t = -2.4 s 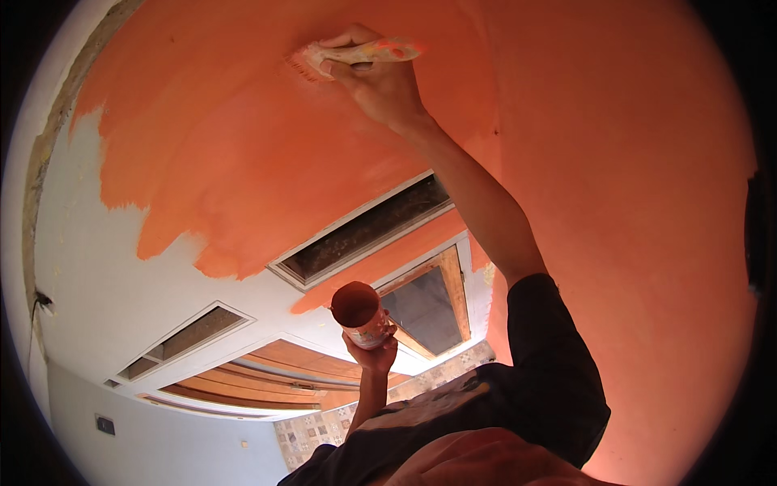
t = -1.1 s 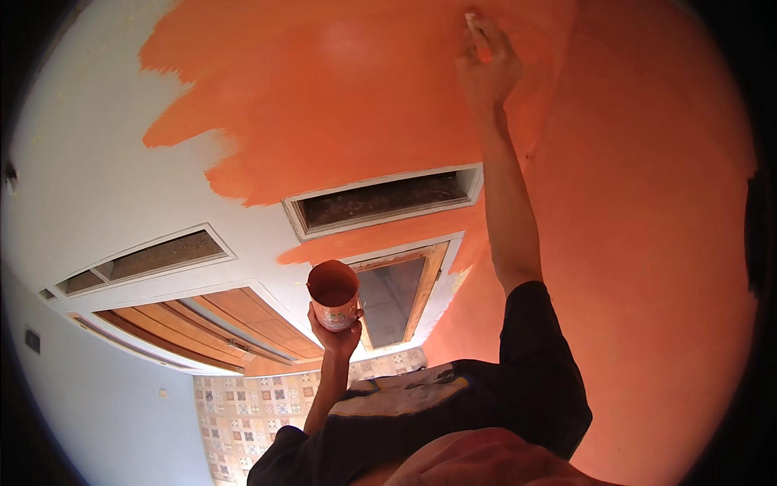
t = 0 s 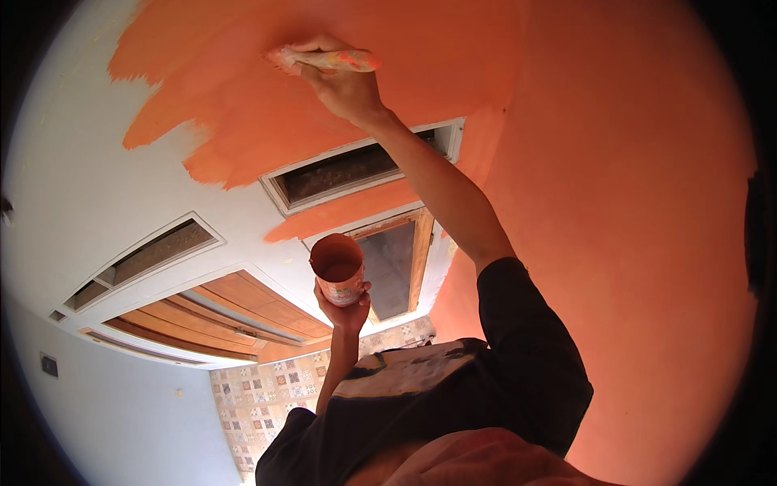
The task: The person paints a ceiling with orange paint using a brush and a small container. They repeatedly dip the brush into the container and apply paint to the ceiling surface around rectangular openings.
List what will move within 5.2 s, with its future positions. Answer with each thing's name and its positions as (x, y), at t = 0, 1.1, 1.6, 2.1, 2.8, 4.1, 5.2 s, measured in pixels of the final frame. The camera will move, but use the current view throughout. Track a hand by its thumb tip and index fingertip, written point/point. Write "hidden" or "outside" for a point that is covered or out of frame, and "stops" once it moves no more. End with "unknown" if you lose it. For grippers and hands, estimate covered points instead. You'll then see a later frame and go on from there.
paintbrush with pale handle: (321, 60) (410, 200) (489, 262) (500, 255) (475, 267) (417, 267) (431, 269)
small orange paint container: (339, 269) (354, 287) (410, 282) (418, 278) (419, 285) (400, 285) (405, 269)
left hand: (318, 277)/(346, 258) (326, 293)/(355, 277) (376, 276)/(407, 274) (391, 268)/(417, 262) (381, 270)/(415, 261) (368, 270)/(396, 258) (366, 268)/(389, 258)
right hand: (297, 68)/(297, 55) (402, 198)/(403, 188) (506, 259)/(495, 250) (514, 250)/(511, 241) (467, 265)/(470, 259) (402, 283)/(415, 273) (419, 269)/(412, 254)

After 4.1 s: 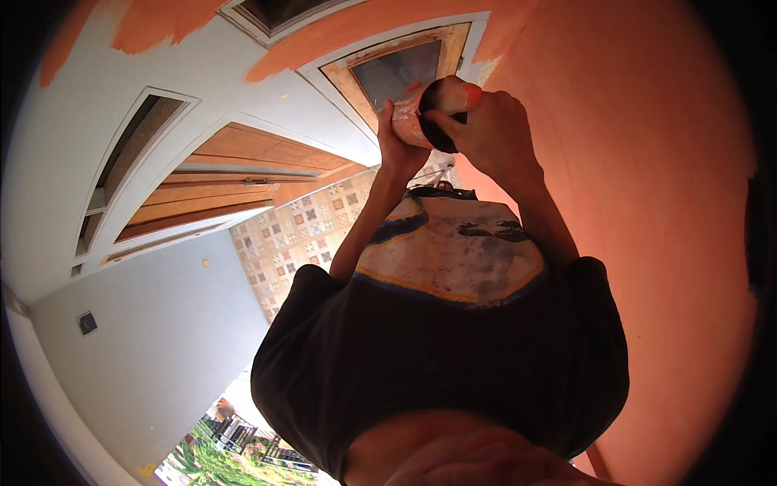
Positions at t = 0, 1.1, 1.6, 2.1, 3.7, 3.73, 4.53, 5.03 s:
paintbrush with pale handle: (452, 97) (477, 103) (489, 108) (488, 86) (562, 63) (563, 61) outside outside
small orange paint container: (425, 117) (432, 97) (433, 95) (429, 101) (417, 81) (415, 80) (368, 101) (372, 108)
left hand: (383, 98)/(419, 82) (379, 95)/(409, 82) (378, 94)/(411, 83) (375, 98)/(409, 85) (393, 74)/(431, 68) (392, 75)/(429, 67) (364, 93)/(392, 76) (367, 96)/(395, 80)
right hand: (431, 116)/(448, 105) (458, 100)/(450, 78) (474, 101)/(472, 88) (475, 83)/(477, 83) (579, 75)/(572, 69) (579, 72)/(573, 67) outside outside

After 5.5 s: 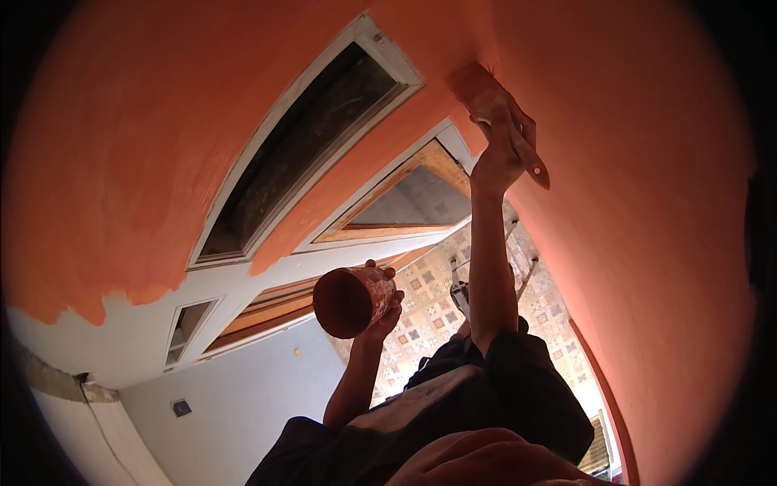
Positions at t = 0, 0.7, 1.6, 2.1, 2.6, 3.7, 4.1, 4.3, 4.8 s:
paintbrush with pale handle: (500, 117) (493, 73) (482, 54) (505, 86) (488, 102) (482, 124) (486, 96) (487, 124) (485, 134)
right hand: (496, 106)/(503, 98) (493, 67)/(499, 56) (475, 34)/(487, 10) (503, 80)/(512, 63) (492, 101)/(502, 85) (482, 119)/(489, 109) (483, 98)/(492, 82) (485, 116)/(492, 105) (484, 125)/(491, 116)

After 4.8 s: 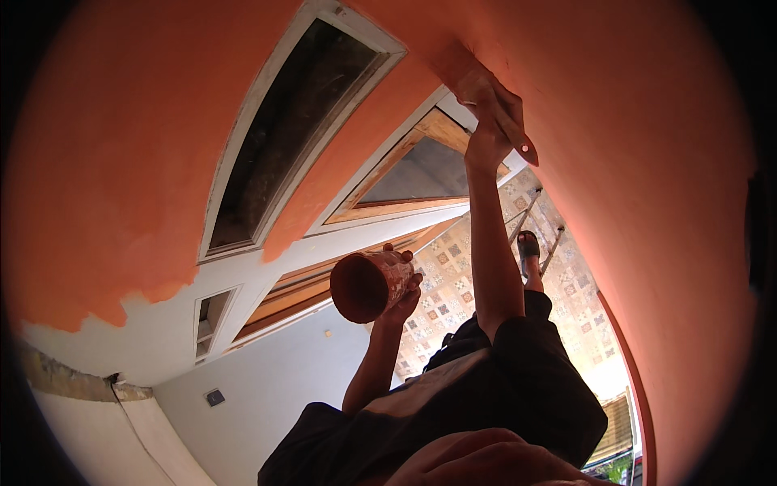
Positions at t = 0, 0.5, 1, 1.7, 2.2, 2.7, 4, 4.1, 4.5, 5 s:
paintbrush with pale handle: (486, 97) (487, 101) (488, 104) (472, 65) (470, 51) (500, 37) (521, 103) (518, 85) (495, 2) outside
left hand: (367, 273)/(388, 245) (366, 274)/(388, 246) (367, 270)/(388, 242) (365, 276)/(386, 246) (365, 275)/(384, 245) (359, 273)/(380, 244) (359, 278)/(380, 246) (360, 279)/(381, 247) (356, 277)/(378, 246) (354, 287)/(376, 255)
right hand: (483, 88)/(490, 78) (484, 94)/(490, 83) (483, 93)/(488, 83) (469, 68)/(476, 53) (472, 55)/(478, 41) (485, 25)/(492, 17) (518, 81)/(521, 81) (513, 66)/(512, 68) outside outside

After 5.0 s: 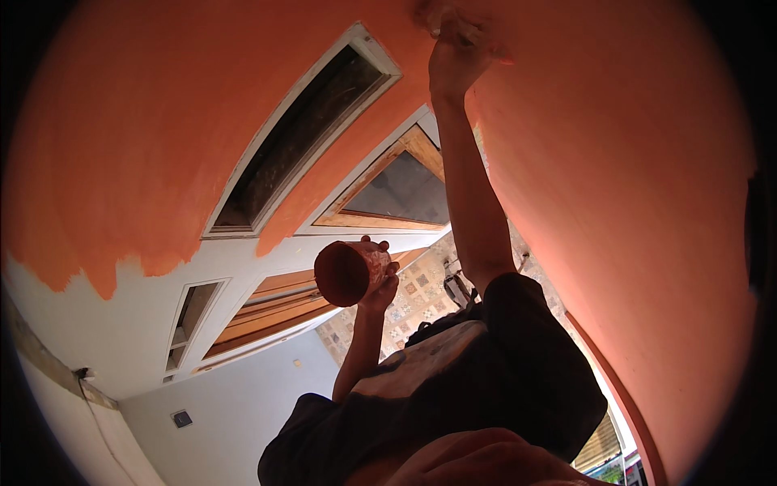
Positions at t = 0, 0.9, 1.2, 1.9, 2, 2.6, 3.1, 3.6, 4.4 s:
paintbrush with pale handle: (464, 30) outside outside (465, 27) (472, 29) (447, 12) (480, 50) (476, 31) (468, 56)
small orange paint container: (351, 272) (351, 269) (347, 277) (344, 278) (344, 279) (342, 280) (354, 270) (369, 250) (354, 253)
left hand: (345, 267)/(365, 238) (341, 264)/(359, 236) (336, 272)/(354, 242) (333, 273)/(349, 244) (333, 273)/(349, 245) (331, 274)/(347, 247) (332, 271)/(355, 243) (345, 253)/(368, 229) (336, 256)/(360, 234)
right hand: (456, 21)/(455, 24) outside outside (455, 20)/(457, 12) (459, 21)/(461, 15) (444, 15)/(441, 6) (471, 47)/(471, 44) (465, 17)/(472, 20) (455, 41)/(468, 43)

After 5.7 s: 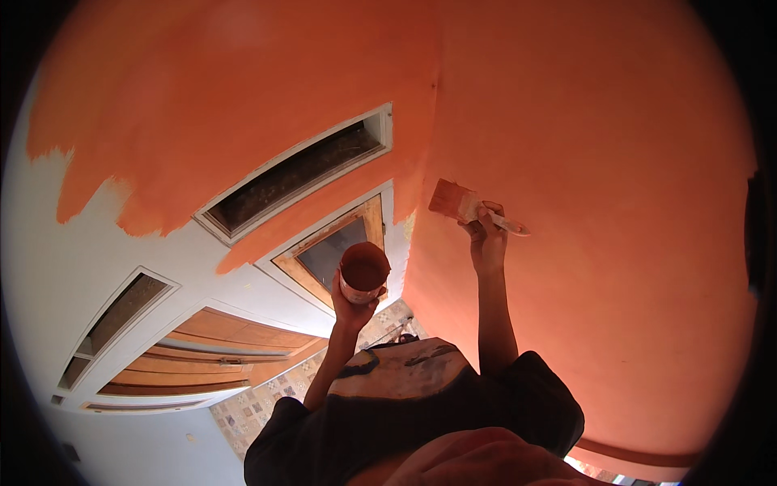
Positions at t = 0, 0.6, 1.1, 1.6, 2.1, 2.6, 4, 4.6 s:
paintbrush with pale handle: (476, 209) (421, 243) (378, 252) (349, 265) (357, 259) (385, 237) (458, 183) (460, 105)
small orange paint container: (363, 272) (378, 266) (363, 272) (350, 280) (355, 271) (355, 263) (349, 262) (342, 270)
left hand: (336, 270)/(365, 261) (343, 262)/(372, 254) (319, 273)/(349, 255) (309, 279)/(338, 253) (314, 274)/(341, 253) (313, 274)/(343, 256) (319, 265)/(345, 252) (316, 269)/(342, 248)
right hand: (483, 209)/(483, 205) (412, 250)/(413, 242) (368, 260)/(370, 254) (341, 281)/(340, 269) (347, 273)/(343, 261) (375, 242)/(376, 234) (462, 183)/(464, 175) (452, 105)/(459, 95)

